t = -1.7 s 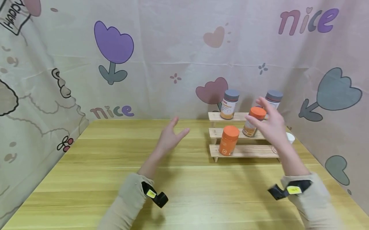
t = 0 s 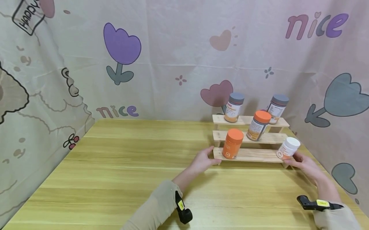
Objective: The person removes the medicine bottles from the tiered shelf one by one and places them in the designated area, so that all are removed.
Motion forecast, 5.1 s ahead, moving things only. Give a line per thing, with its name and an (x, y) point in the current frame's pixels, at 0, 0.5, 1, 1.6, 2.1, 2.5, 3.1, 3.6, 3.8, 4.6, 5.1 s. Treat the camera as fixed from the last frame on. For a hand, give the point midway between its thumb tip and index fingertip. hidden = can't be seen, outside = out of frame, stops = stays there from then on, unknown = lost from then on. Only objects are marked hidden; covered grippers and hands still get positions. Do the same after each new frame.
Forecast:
wooden three-tier shelf: (253, 141) (246, 140) (232, 138) (215, 137) (200, 138) (188, 138) (173, 138) stops
gray-lidded medicine bottle: (277, 109) (270, 109) (255, 107) (238, 106) (223, 106) (211, 106) (196, 107) (193, 107) stops
gray-lidded medicine bottle: (234, 107) (227, 107) (214, 106) (197, 105) (182, 105) (169, 105) (154, 106) (151, 106) stops
orange-lidded labeled medicine bottle: (258, 126) (251, 126) (237, 124) (220, 122) (205, 123) (192, 123) (176, 123) (173, 124) stops
small white medicine bottle: (288, 149) (281, 149) (265, 146) (248, 144) (233, 145) (220, 145) (204, 146) (200, 147) stops
solid orange medicine bottle: (232, 144) (224, 144) (210, 142) (193, 141) (177, 142) (163, 142) (145, 142) (142, 143) stops
left hand: (214, 154) (207, 152) (193, 151) (176, 150) (159, 150) (145, 150) (130, 149) (126, 149) stops
right hand: (285, 155) (280, 158) (266, 157) (249, 155) (233, 154) (220, 156) (206, 156) (205, 156) (211, 151) (210, 112) (193, 99)

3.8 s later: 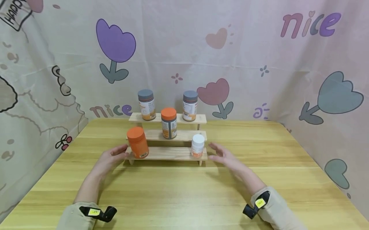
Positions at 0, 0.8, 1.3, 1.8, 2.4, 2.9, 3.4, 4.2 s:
gray-lidded medicine bottle: (190, 106) (190, 106) (190, 106) (190, 105) (215, 103) (230, 120) (233, 128) (233, 129)
right hand: (208, 150) (207, 111) (190, 97) (187, 95) (214, 94) (229, 111) (233, 121) (233, 120)

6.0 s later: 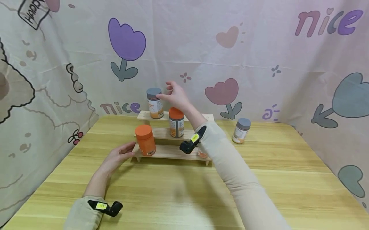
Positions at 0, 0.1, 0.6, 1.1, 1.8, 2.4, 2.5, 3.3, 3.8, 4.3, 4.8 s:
gray-lidded medicine bottle: (155, 103) (155, 103) (155, 103) (156, 104) (169, 98) (197, 93) (201, 94) (236, 99) (262, 104) (275, 116) (275, 129)
right hand: (157, 87) (154, 88) (149, 91) (150, 93) (163, 86) (194, 82) (199, 83) (236, 89) (264, 94) (278, 106) (279, 121)

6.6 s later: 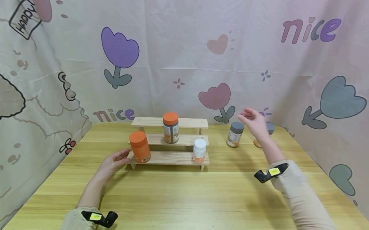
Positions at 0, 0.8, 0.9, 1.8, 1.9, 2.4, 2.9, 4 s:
orange-lidded labeled medicine bottle: (171, 128) (171, 128) (171, 128) (171, 128) (171, 128) (175, 127) (187, 123) (235, 128)
right hand: (239, 112) (191, 116) (186, 116) (165, 118) (165, 119) (169, 118) (182, 116) (233, 115)

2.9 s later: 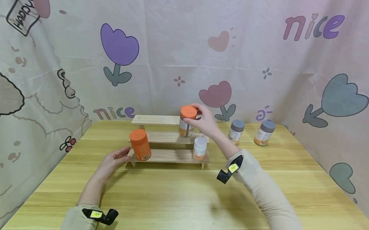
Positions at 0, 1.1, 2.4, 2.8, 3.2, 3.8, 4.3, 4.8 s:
orange-lidded labeled medicine bottle: (187, 121) (236, 126) (257, 143) (259, 143) (259, 140) stops
right hand: (183, 114) (234, 113) (260, 135) (261, 135) (266, 130) (245, 121) (215, 128) (199, 138)

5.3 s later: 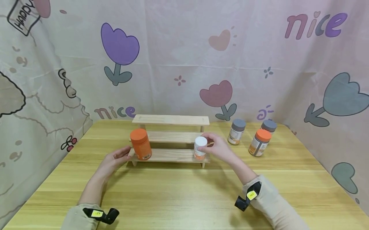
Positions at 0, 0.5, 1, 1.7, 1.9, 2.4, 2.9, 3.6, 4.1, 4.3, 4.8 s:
small white medicine bottle: (200, 148) (215, 146) (239, 150) (244, 157) stops
right hand: (196, 144) (212, 141) (236, 145) (243, 153) (244, 153) (244, 145) (228, 135) (177, 132) (150, 135) (143, 137) (134, 138)

